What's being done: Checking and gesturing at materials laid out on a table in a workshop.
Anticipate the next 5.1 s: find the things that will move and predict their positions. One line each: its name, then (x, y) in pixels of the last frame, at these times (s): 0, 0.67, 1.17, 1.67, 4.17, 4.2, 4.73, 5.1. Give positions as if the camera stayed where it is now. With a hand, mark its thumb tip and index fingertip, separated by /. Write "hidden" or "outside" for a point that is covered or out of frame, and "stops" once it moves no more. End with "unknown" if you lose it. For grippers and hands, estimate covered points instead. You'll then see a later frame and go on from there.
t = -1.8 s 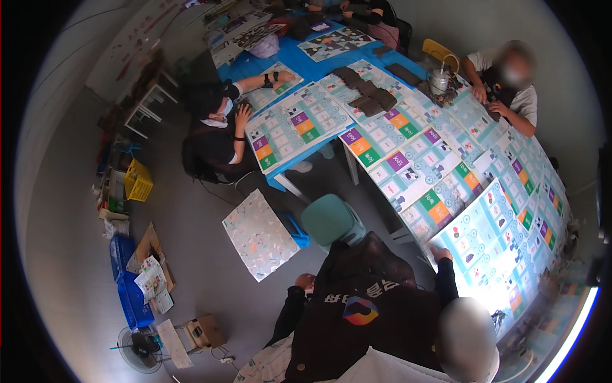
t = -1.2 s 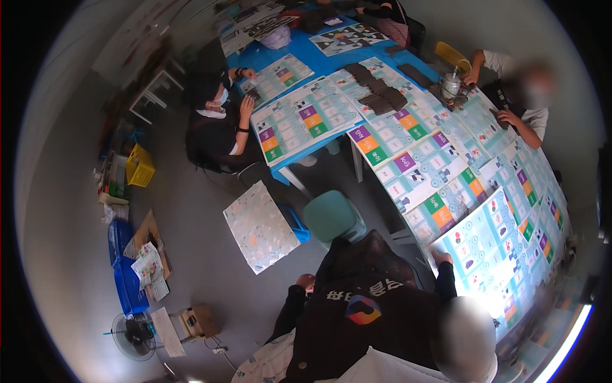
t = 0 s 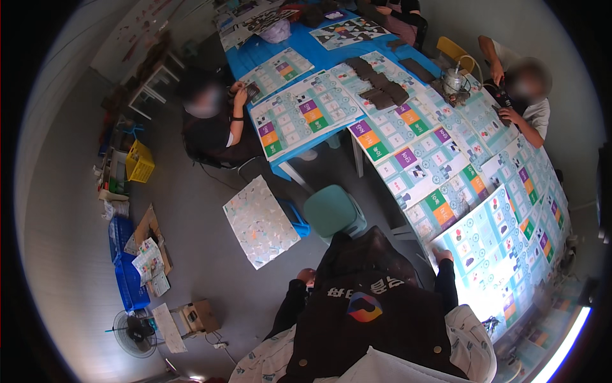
left hand: (314, 278)/(314, 277) (314, 278)/(313, 276) (315, 275)/(313, 273) (315, 276)/(313, 274) (149, 282)/(143, 215) (175, 249)/(172, 184) (303, 250)/(305, 249) (308, 259)/(311, 261)

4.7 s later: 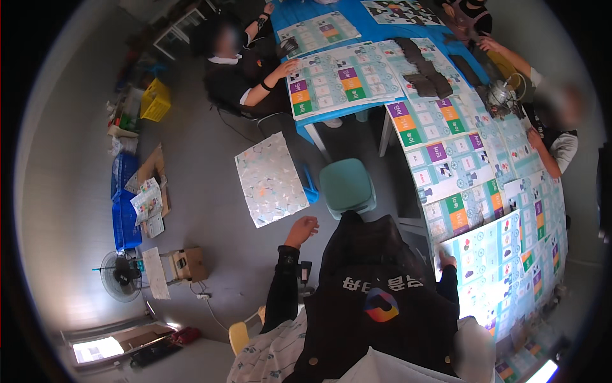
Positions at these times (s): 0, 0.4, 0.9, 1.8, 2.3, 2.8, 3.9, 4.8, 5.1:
left hand: (314, 221)/(316, 220) (316, 231)/(318, 233) (319, 229)/(320, 231) (319, 234)/(321, 237) (320, 236)/(321, 240) (322, 253)/(320, 248) (331, 314)/(335, 314) (358, 329)/(354, 328) (348, 327)/(344, 323)
right hand: (441, 252)/(446, 261) (440, 252)/(445, 260) (440, 252)/(446, 259) (439, 252)/(446, 259) (428, 234)/(431, 233) (369, 344)/(327, 298) outside (433, 226)/(436, 229) (447, 228)/(452, 225)

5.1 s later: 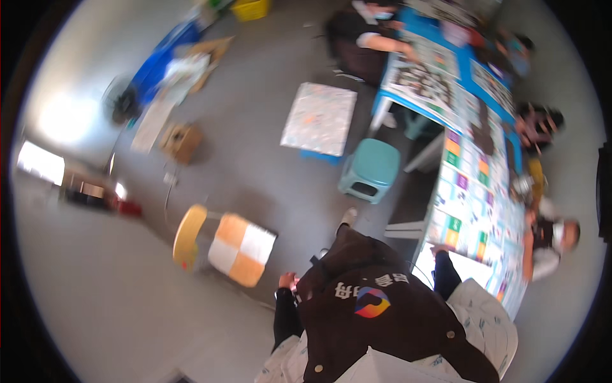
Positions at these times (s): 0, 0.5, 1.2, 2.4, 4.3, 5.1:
left hand: (297, 281)/(296, 275) (286, 253)/(286, 250) (301, 195)/(306, 190) (307, 201)/(311, 198) unknown
right hand: (430, 249)/(434, 251) (417, 252)/(422, 263) (414, 255)/(419, 264) (409, 249)/(409, 251) (423, 247)/(421, 257) (420, 251)/(416, 260)

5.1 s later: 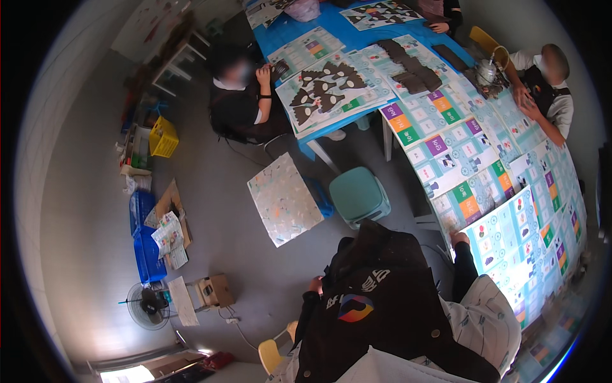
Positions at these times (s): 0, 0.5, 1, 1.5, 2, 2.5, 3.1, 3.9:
left hand: (327, 280)/(325, 277) (325, 281)/(324, 278) (323, 279)/(326, 277) (326, 278)/(327, 277) (315, 185)/(316, 181) (364, 176)/(364, 172) (357, 178)/(355, 175) (319, 294)/(319, 294)
right hand: (452, 231)/(456, 240) (451, 232)/(456, 239) (450, 234)/(455, 239) (452, 232)/(455, 243) (447, 224)/(452, 227) (331, 229)/(338, 242) (323, 231)/(334, 245) (434, 212)/(444, 212)

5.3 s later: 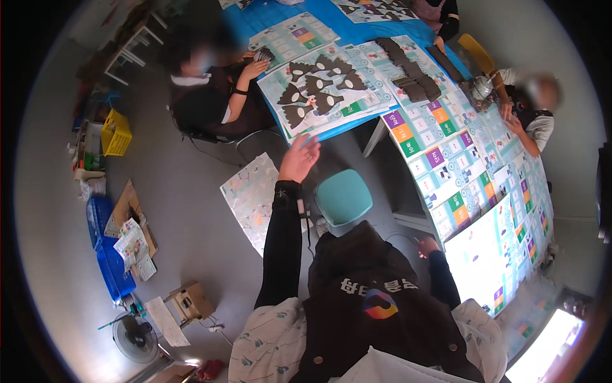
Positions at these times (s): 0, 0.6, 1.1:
left hand: (300, 139)/(311, 139) (260, 114)/(276, 120) (244, 104)/(277, 104)
right hand: (418, 244)/(419, 247) (413, 274)/(412, 279) (408, 284)/(407, 288)

